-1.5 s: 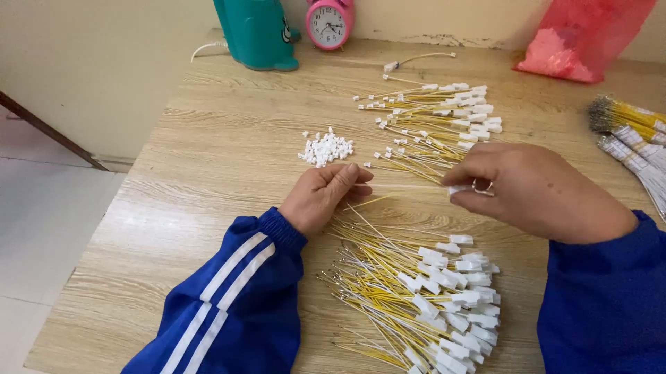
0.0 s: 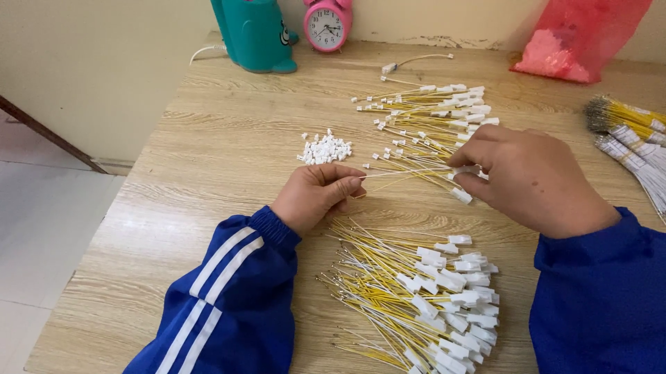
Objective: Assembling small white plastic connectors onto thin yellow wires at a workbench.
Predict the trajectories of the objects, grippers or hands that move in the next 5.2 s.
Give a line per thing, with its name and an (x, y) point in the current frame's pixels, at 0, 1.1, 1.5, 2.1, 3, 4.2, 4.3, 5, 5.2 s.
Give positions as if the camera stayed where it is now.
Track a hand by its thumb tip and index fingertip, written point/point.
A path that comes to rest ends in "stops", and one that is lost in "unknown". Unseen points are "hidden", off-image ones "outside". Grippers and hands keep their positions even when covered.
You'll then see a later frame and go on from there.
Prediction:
yellow and white wire pair with plug: (411, 171) (418, 189) stops
left hand: (358, 181)/(364, 178) (372, 192)/(374, 183) (320, 154)/(320, 146) (333, 172)/(330, 164) (359, 174)/(366, 162) (363, 179)/(369, 161) stops
right hand: (460, 173)/(457, 167) (386, 186)/(381, 179) (389, 181)/(386, 183) (388, 181)/(385, 185) (390, 183)/(388, 175) (394, 180)/(395, 178) (394, 180)/(394, 178) (394, 181)/(395, 180) (395, 182)/(392, 183)

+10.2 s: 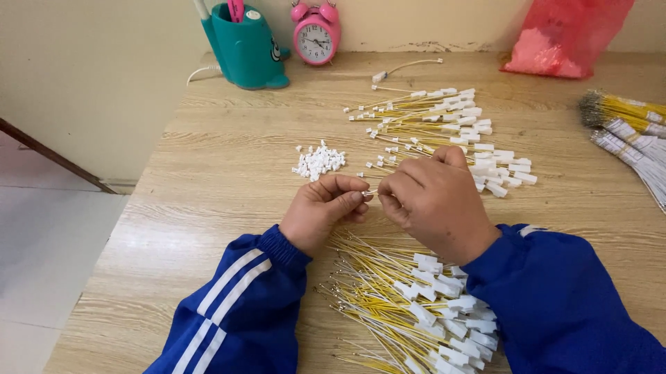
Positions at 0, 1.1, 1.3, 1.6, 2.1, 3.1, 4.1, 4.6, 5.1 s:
yellow and white wire pair with plug: (412, 193) (416, 168) (416, 170) (416, 170) hidden hidden hidden hidden hidden
small white plastic connector: (365, 193) (370, 165) (371, 165) (371, 165) hidden hidden hidden hidden hidden
yellow and white wire pair with plug: hidden (410, 241) (410, 241) (410, 239) (411, 190) (407, 184) (399, 193) (412, 196) (406, 195)
left hand: (361, 195)/(364, 186) (356, 194)/(361, 179) (356, 195)/(363, 184) (357, 198)/(365, 187) (345, 183)/(356, 177) (345, 186)/(352, 179) (348, 187)/(344, 167) (361, 195)/(358, 174) (309, 179)/(311, 172)
right hand: (382, 187)/(389, 193) (414, 172)/(408, 158) (430, 229)/(430, 218) (455, 253)/(455, 236) (462, 203)/(469, 193) (456, 193)/(462, 185) (421, 205)/(424, 199) (377, 190)/(374, 194) (382, 195)/(380, 196)

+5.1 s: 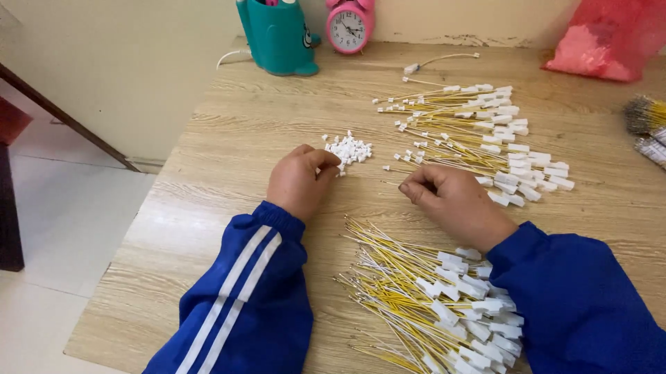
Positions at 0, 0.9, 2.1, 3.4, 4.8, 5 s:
small white plastic connector: hidden (377, 174) (385, 181) (389, 189) (388, 191) (390, 195)
left hand: (333, 169)/(336, 162) (373, 171)/(376, 166) (380, 180)/(387, 175) (381, 186)/(389, 187) (382, 187)/(388, 189) (382, 189)/(388, 194)

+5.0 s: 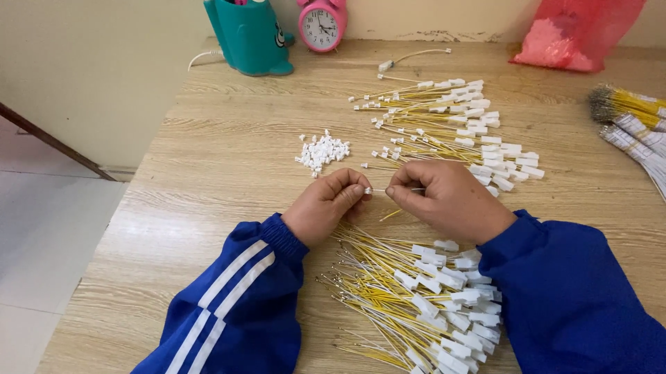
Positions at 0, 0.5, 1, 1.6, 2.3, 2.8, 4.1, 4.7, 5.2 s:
small white plastic connector: (368, 191) (371, 197) (369, 197) (370, 194) (365, 177) (361, 170) (367, 181) stops
left hand: (360, 186)/(367, 190) (365, 195)/(372, 198) (364, 193)/(370, 194) (362, 187)/(369, 189) (363, 175)/(367, 169) (358, 173)/(359, 163) (362, 181)/(363, 167) stops
right hand: (392, 189)/(391, 193) (392, 194)/(398, 200) (388, 193)/(394, 201) (382, 196)/(386, 198) (389, 174)/(384, 180) (378, 188)/(373, 187) (387, 181)/(389, 186) stops

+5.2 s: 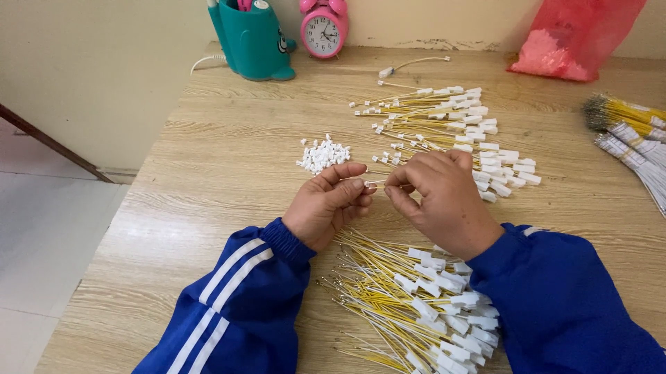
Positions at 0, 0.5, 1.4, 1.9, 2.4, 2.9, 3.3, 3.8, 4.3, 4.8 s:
yellow and white wire pair with plug: (415, 186) (415, 186) (419, 188) (421, 189) (422, 192) (414, 172) stops
small white plastic connector: (366, 184) (367, 184) (371, 187) (371, 187) (375, 189) (367, 168) stops
yellow and white wire pair with plug: (401, 239) (401, 239) (401, 239) (401, 239) (401, 239) (401, 239) (401, 239) (397, 236) (405, 182) (407, 173)
left hand: (360, 183)/(362, 171) (361, 182)/(362, 170) (365, 187)/(366, 171) (365, 189)/(367, 171) (367, 191)/(366, 171) (333, 164)/(333, 150) (369, 201)/(373, 192) (385, 232)/(374, 230) (358, 182)/(365, 169) (357, 184)/(364, 182)
right hand: (387, 183)/(392, 190) (389, 180)/(393, 188) (392, 181)/(393, 188) (391, 185)/(397, 191) (387, 187)/(391, 193) (408, 173)/(407, 169) (423, 218)/(420, 210) (444, 242)/(443, 239) (448, 183)/(449, 185) (463, 175)/(468, 178)

